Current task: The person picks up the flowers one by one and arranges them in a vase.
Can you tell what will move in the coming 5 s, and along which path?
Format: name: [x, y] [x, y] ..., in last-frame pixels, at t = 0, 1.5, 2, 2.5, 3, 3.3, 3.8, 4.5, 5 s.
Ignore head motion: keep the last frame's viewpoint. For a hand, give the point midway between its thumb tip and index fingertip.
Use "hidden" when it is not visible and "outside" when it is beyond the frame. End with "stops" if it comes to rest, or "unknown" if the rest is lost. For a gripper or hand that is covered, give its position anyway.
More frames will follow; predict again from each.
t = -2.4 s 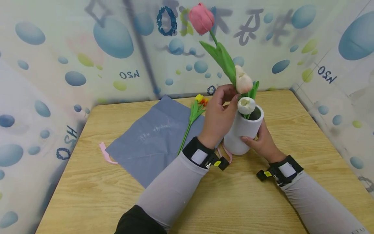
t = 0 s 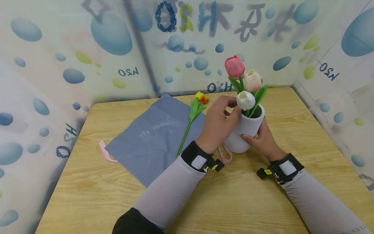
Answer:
orange-yellow tulip: [194, 117] [194, 117] [193, 115] [193, 117] [193, 119] [193, 119] [193, 119] [191, 109] [186, 97]
left hand: [237, 104] [189, 111] [190, 119] [190, 124] [187, 125] [187, 124] [186, 123] [184, 115] [183, 107]

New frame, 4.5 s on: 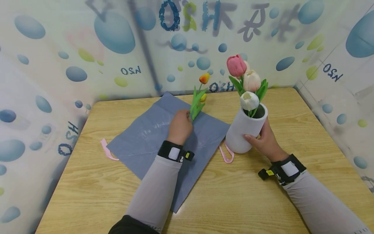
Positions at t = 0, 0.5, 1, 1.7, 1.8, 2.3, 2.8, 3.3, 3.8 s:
orange-yellow tulip: [194, 108] [190, 96] [185, 88] [175, 87] [174, 87] [172, 88] [173, 87] [180, 81] [187, 77]
left hand: [187, 115] [185, 107] [186, 102] [183, 97] [182, 96] [183, 96] [183, 93] [190, 86] [198, 82]

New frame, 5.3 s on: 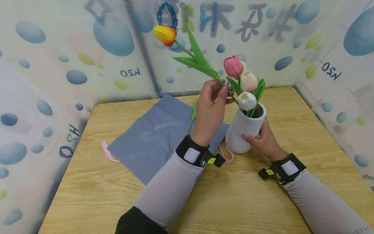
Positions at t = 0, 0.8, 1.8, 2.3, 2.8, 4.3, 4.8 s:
orange-yellow tulip: [207, 70] [218, 73] [222, 85] [224, 84] [233, 88] stops
left hand: [225, 86] [235, 95] [235, 99] [228, 92] [236, 105] [188, 101] [190, 112]

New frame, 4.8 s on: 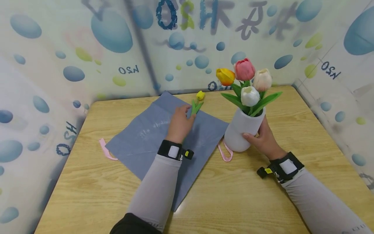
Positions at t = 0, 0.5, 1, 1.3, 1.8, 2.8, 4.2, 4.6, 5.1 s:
yellow tulip: [193, 114] [192, 118] [192, 119] [192, 119] [192, 119] [196, 107] [183, 87] [181, 88] [184, 88]
left hand: [190, 110] [188, 120] [186, 125] [186, 125] [186, 125] [188, 115] [187, 98] [186, 96] [186, 94]

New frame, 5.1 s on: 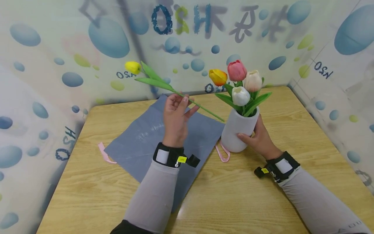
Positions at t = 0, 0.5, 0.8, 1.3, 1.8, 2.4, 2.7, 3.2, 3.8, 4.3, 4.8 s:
yellow tulip: [172, 90] [178, 85] [180, 84] [179, 78] [181, 66] [195, 65] [200, 69] [210, 76] [217, 83] [213, 87] [223, 85]
left hand: [181, 96] [187, 91] [191, 90] [194, 87] [203, 84] [218, 92] [223, 97] [231, 106] [235, 111] [229, 106] [227, 103]

